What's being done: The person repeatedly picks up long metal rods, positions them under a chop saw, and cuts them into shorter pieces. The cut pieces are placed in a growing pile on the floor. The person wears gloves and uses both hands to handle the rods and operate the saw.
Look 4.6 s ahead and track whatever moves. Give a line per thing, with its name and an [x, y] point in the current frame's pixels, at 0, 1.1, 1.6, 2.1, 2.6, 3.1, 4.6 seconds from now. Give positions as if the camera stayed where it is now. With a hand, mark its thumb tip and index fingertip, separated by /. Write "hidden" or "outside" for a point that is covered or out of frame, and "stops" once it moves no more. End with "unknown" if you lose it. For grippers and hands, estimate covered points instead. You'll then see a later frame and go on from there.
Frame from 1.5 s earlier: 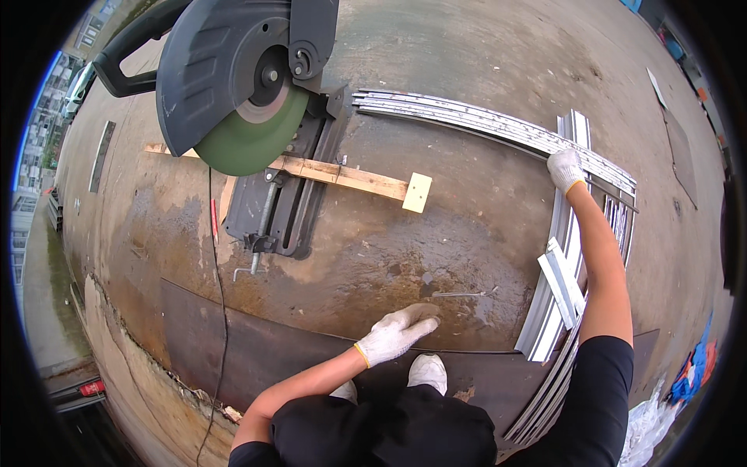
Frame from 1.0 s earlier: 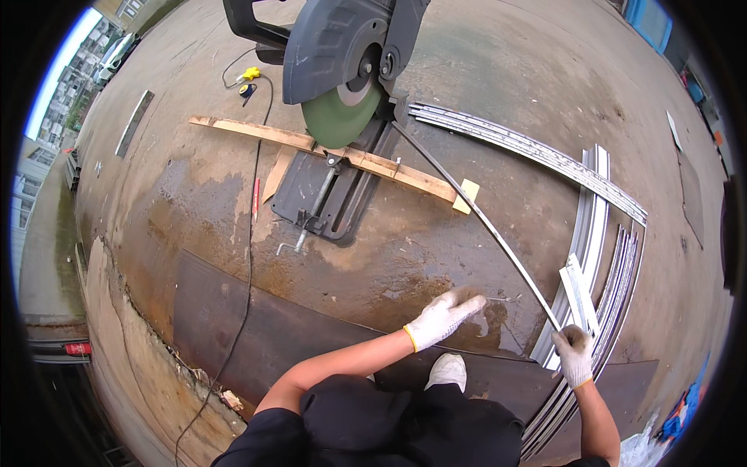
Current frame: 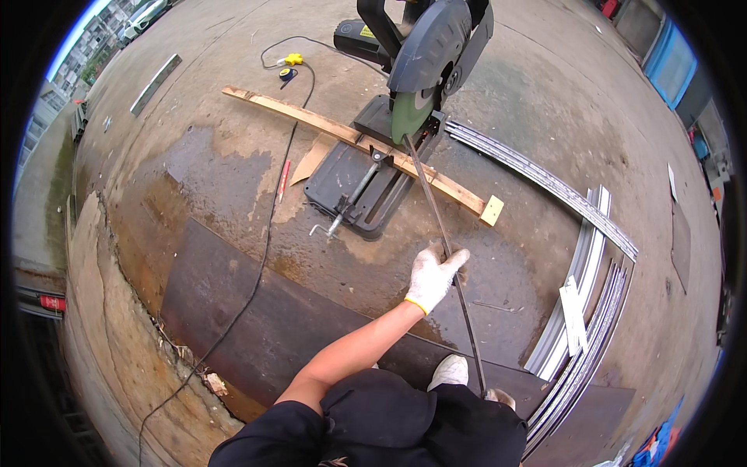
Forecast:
left hand: [465, 253]/[462, 257] [457, 249]/[463, 246] [462, 251]/[458, 246] [457, 242]/[461, 244] [446, 235]/[459, 238] [446, 232]/[458, 238] [452, 228]/[461, 233]
right hand: [490, 390]/[482, 400] [487, 389]/[494, 391] [487, 388]/[485, 390] [483, 390]/[487, 388] [484, 391]/[479, 386] [483, 397]/[488, 395] [489, 386]/[496, 379]

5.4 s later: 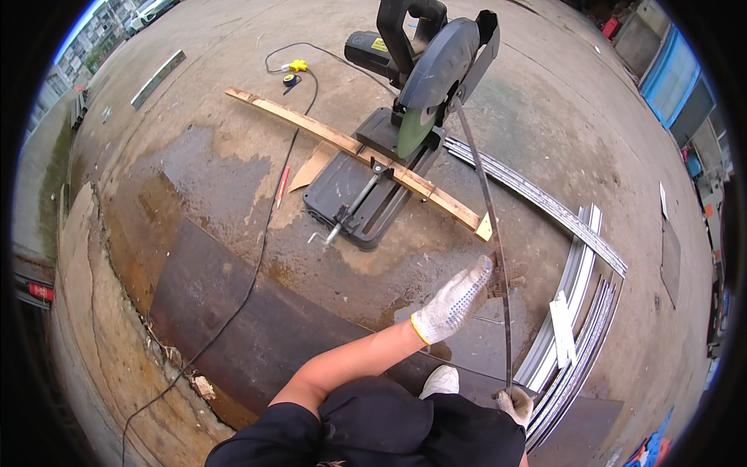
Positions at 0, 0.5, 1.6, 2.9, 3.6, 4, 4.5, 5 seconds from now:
long thin metal rod: [498, 248] [607, 380] [465, 281] stops
left hand: [486, 267]/[511, 260] [529, 380]/[532, 389] [475, 254]/[462, 262] [457, 244]/[460, 246] [450, 242]/[456, 245] [448, 237]/[459, 242] [452, 242]/[458, 245] [453, 237]/[463, 240]
right hand: [502, 395]/[499, 396] [640, 393]/[644, 351] [503, 407]/[483, 401] [499, 399]/[491, 398] [503, 401]/[494, 395] [507, 401]/[499, 395] [507, 402]/[502, 396] [503, 403]/[497, 400]

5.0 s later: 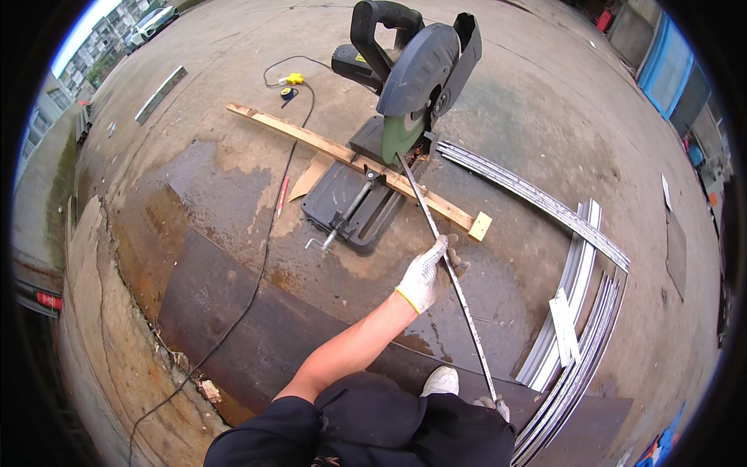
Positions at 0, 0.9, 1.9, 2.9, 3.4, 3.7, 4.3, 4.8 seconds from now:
long thin metal rod: [455, 283] [453, 285] [548, 278] hidden hidden hidden hidden hidden
long thin metal rod: hidden hidden hidden hidden hidden hidden [543, 218] [500, 320]
bundle of silver metal rods: [544, 200] [544, 200] [544, 200] [544, 200] [536, 199] [535, 216] [536, 229] [536, 229]
left hand: [440, 238]/[450, 241] [440, 239]/[448, 248] [503, 337]/[507, 323] [473, 343]/[473, 338] [453, 325]/[450, 321] [464, 327]/[461, 324] [481, 334]/[478, 332] [489, 297]/[492, 302]
right hand: [502, 403]/[495, 400] [505, 400]/[494, 392] [546, 415]/[547, 407] [555, 235]/[562, 230] [536, 206]/[538, 193] [537, 226]/[538, 212] [558, 227]/[566, 229] [535, 367]/[539, 375]

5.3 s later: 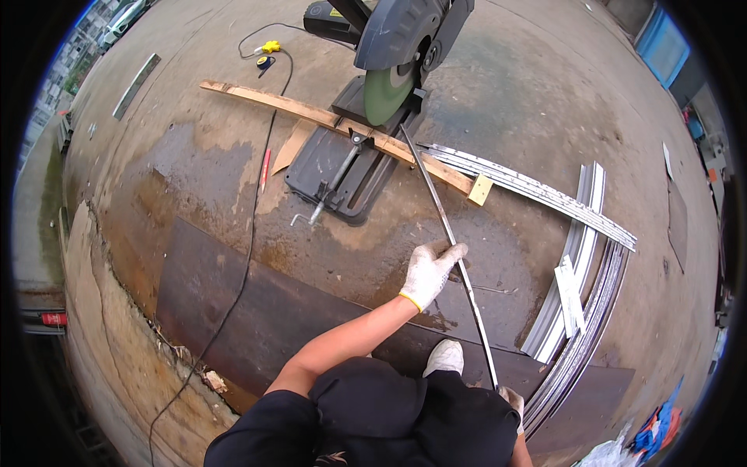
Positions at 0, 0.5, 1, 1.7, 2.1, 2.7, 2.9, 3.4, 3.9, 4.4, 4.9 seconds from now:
long thin metal rod: [463, 271] [450, 254] stops
left hand: [463, 248]/[462, 254] [447, 232]/[450, 237] [451, 233]/[453, 234] [452, 231]/[453, 234] [452, 229]/[454, 232] [445, 224]/[452, 226] [443, 223]/[449, 222] [443, 223]/[448, 221] [447, 230]/[448, 221] [451, 233]/[451, 227] [446, 227]/[451, 221]
right hand: [500, 388]/[492, 398] [491, 383]/[484, 388] [485, 384]/[489, 382] [484, 385]/[489, 383] [481, 385]/[489, 380] [482, 383]/[493, 372] [484, 383]/[495, 373] [485, 384]/[487, 377] [503, 396]/[491, 394] [494, 399]/[494, 396] [493, 398]/[495, 395]

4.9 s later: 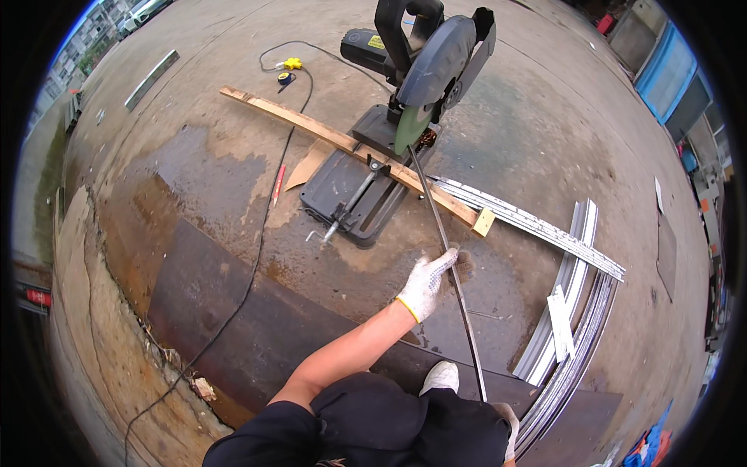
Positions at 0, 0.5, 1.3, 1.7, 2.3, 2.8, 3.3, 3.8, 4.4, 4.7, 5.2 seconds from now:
long thin metal rod: [456, 278] [460, 278] [637, 353] [559, 361] [496, 308] [460, 274] stops
left hand: [453, 253]/[458, 248] [451, 253]/[457, 246] [524, 369]/[545, 360] [520, 335]/[531, 347] [485, 270]/[486, 271] [462, 244]/[455, 245] [451, 239]/[456, 239] [451, 237]/[459, 237] [447, 233]/[456, 239] stops
right hand: [489, 415]/[491, 412] [488, 413]/[490, 406] [559, 394]/[547, 397] [625, 362]/[607, 358] [556, 414]/[546, 398] [518, 403]/[506, 394] [514, 406]/[508, 401] stops

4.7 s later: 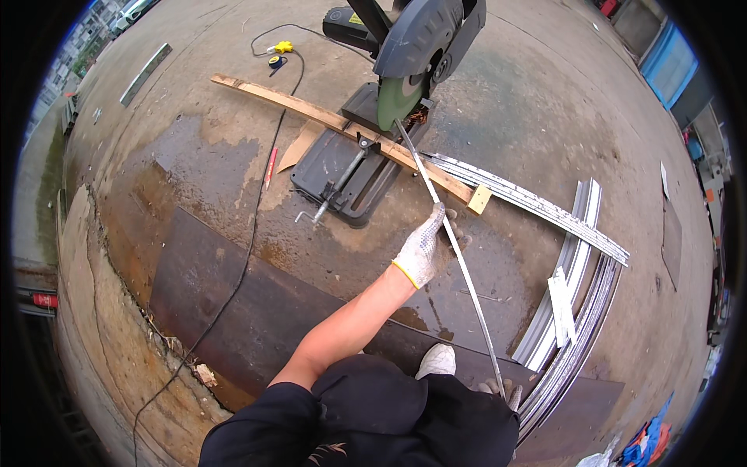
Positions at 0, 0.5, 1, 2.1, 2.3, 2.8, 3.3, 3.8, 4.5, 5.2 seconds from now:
long thin metal rod: [456, 250] [460, 249] [457, 249] [561, 379] [563, 369] hidden hidden hidden hidden hidden
long thin metal rod: hidden hidden hidden hidden hidden hidden [561, 227] [538, 293] [460, 268] [455, 258]
left hand: [439, 210]/[449, 214] [441, 207]/[450, 215] [440, 209]/[453, 213] [491, 339]/[493, 337] [488, 336]/[490, 334] [483, 322]/[482, 320] [474, 306]/[472, 305] [502, 261]/[506, 267] [463, 246]/[458, 254] [455, 239]/[458, 248]
right hand: [515, 387]/[508, 381] [510, 388]/[504, 383] [511, 389]/[506, 379] [544, 421]/[550, 412] [554, 409]/[554, 394] [543, 217]/[537, 225] [561, 217]/[553, 218] [575, 320]/[558, 306] [522, 403]/[510, 394] [514, 383]/[504, 375]

